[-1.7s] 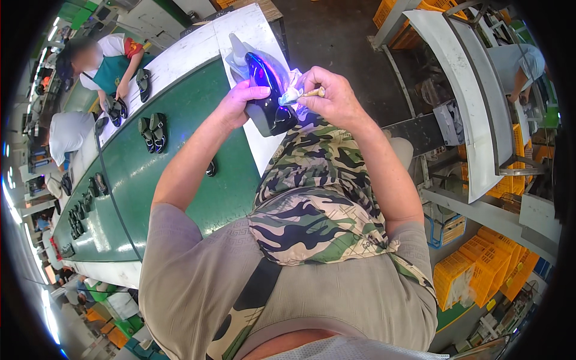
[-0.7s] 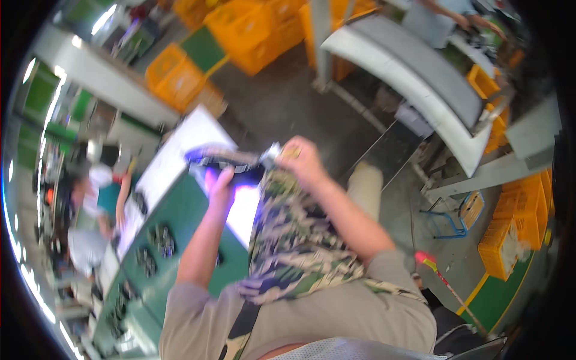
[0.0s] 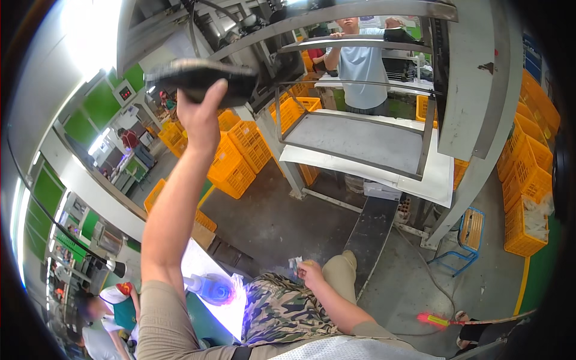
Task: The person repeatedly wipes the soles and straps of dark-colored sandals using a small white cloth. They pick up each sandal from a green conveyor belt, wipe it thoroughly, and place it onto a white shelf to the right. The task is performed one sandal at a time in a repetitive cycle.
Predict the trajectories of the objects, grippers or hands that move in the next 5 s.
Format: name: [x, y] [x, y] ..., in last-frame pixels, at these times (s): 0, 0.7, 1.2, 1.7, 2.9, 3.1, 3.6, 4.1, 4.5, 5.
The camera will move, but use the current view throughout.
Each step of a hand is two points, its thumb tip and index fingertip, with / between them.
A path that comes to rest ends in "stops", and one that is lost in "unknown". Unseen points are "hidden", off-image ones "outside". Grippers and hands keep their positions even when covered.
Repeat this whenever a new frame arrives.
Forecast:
glossy black wedge sandal: [202, 343] [202, 343] [202, 343] [225, 347] [219, 348] [211, 341] [201, 328] [186, 323] [184, 317] [185, 316]
small brush with white cloth: [296, 265] [300, 263] [312, 262] [289, 257] [231, 286] [229, 286] [239, 280] [239, 280] [206, 284] [203, 290]
left hand: [222, 84]/[206, 71] outside [249, 291]/[248, 284] [227, 347]/[228, 338] [231, 350]/[236, 350] [223, 342]/[229, 338] [224, 328]/[222, 324] [212, 321]/[197, 314] [202, 314]/[191, 307] [204, 313]/[191, 303]
right hand: [298, 263]/[302, 264] [302, 264]/[306, 264] [316, 258]/[315, 260] [290, 253]/[291, 254] [232, 285]/[231, 285] [230, 284]/[229, 284] [236, 275]/[241, 273] [239, 277]/[243, 274] [208, 283]/[209, 278] [206, 291]/[206, 286]

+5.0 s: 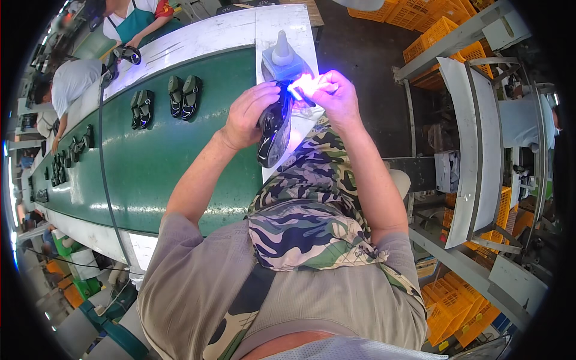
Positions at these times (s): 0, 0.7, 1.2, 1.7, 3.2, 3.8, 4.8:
glossy black wedge sandal: [275, 124] [290, 115] [295, 126] [293, 130] [377, 111] [461, 103] [503, 107]
small brush with white cloth: [305, 88] [315, 98] [328, 93] [322, 103] [392, 124] [409, 142] [388, 143]
left hand: [274, 116]/[277, 95] [278, 111]/[286, 91] [283, 148]/[295, 113] [287, 142]/[302, 123] [356, 98]/[367, 91] [444, 102]/[447, 79] [397, 134]/[406, 119]
right hand: [308, 92]/[317, 88] [317, 103]/[326, 96] [331, 99]/[341, 97] [325, 109]/[335, 106] [391, 131]/[396, 132] [410, 146]/[408, 148] [391, 144]/[390, 145]

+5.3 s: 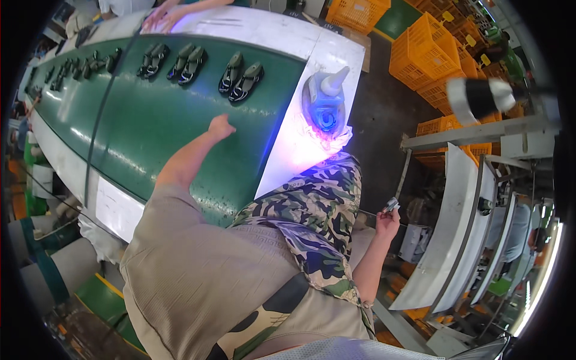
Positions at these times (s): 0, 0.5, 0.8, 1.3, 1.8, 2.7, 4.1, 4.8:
glossy black wedge sandal: [246, 83] [253, 79] [237, 120] [233, 126] [313, 115] [347, 153] [339, 149] [339, 147]
small brush with white cloth: [392, 206] [395, 196] [386, 190] [383, 181] [387, 166] [372, 138] [363, 141] [358, 166]
left hand: [233, 128]/[227, 117] [257, 83]/[251, 75] [237, 136]/[247, 129] [236, 135]/[226, 125] [309, 126]/[315, 108] [340, 139]/[355, 125] [329, 160]/[342, 150] [342, 140]/[344, 141]
right hand: [396, 209]/[393, 207] [400, 198]/[396, 197] [392, 192]/[390, 192] [387, 182]/[387, 184] [391, 168]/[391, 172] [374, 141]/[380, 140] [364, 148]/[373, 149] [357, 173]/[366, 176]

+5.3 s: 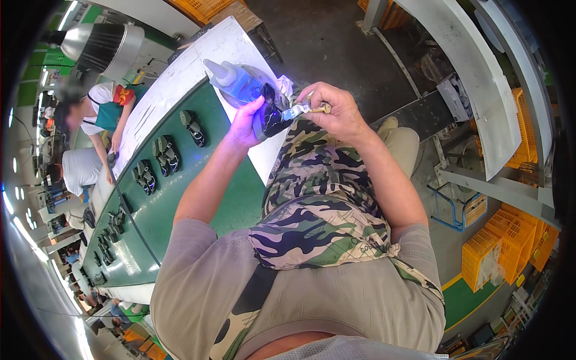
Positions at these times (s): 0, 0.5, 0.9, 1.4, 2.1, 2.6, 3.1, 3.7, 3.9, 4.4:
glossy black wedge sandal: [273, 112] [283, 89] [344, 4] hidden hidden hidden hidden hidden hidden hidden
glossy black wedge sandal: [193, 128] [193, 128] [193, 128] [193, 128] [193, 128] [208, 118] [213, 131] [230, 144] [223, 110] [253, 128]
small brush with white cloth: [300, 110] [318, 87] [364, 85] [367, 101] [380, 105] [399, 103] [387, 94] [327, 79] [304, 71] [266, 79]
left hand: [260, 96]/[277, 93] [263, 81]/[278, 74] [326, 11]/outside unknown
right hand: [307, 115]/[319, 110] [320, 93]/[329, 91] [367, 88]/[370, 90] [369, 102]/[372, 104] [384, 105]/[381, 105] [403, 102]/[401, 102] [392, 92]/[389, 92] [329, 77]/[335, 77] [308, 73]/[314, 69] [270, 83]/[278, 76]

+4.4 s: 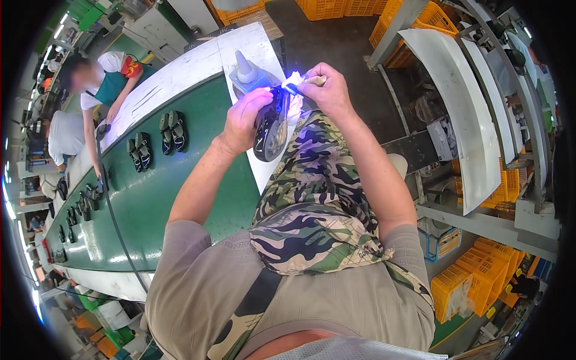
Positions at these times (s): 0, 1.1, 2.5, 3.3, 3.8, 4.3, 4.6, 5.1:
glossy black wedge sandal: [271, 124] [283, 122] [282, 109] [385, 17] hidden hidden hidden hidden
small brush with white cloth: [296, 83] [306, 84] [325, 108] [370, 124] [363, 135] [376, 137] [378, 137] [390, 133]
left hand: [269, 113]/[270, 96] [283, 144]/[291, 115] [271, 106]/[283, 92] [396, 33]/[386, 5] unknown
right hand: [299, 87]/[307, 83] [310, 89]/[320, 85] [327, 114]/[337, 113] [373, 126]/[374, 129] [366, 137]/[368, 138] [376, 139]/[376, 139] [381, 139]/[379, 138] [395, 134]/[391, 133]

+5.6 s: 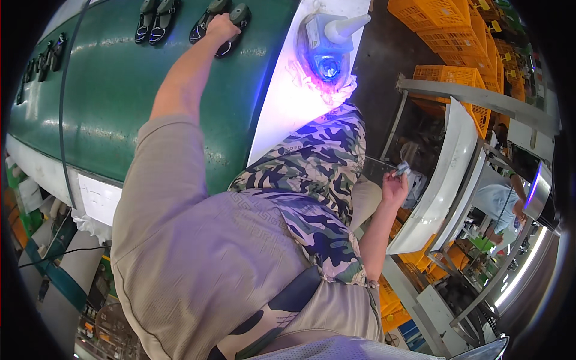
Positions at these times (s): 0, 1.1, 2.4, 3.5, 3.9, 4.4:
glossy black wedge sandal: [232, 30] [228, 91] [386, 173] [375, 174] [379, 167] [377, 161]
small brush with white cloth: [402, 169] [386, 129] [390, 139] [369, 128] [354, 142] [371, 162]
left hand: [237, 33]/[229, 21] [219, 84]/[225, 77] [335, 131]/[360, 111] [327, 147]/[342, 125] [339, 126]/[342, 114] [346, 114]/[348, 115]
right hand: [405, 175]/[404, 170] [391, 133]/[389, 132] [393, 142]/[398, 140] [370, 135]/[380, 136] [356, 149]/[366, 145] [370, 169]/[381, 171]

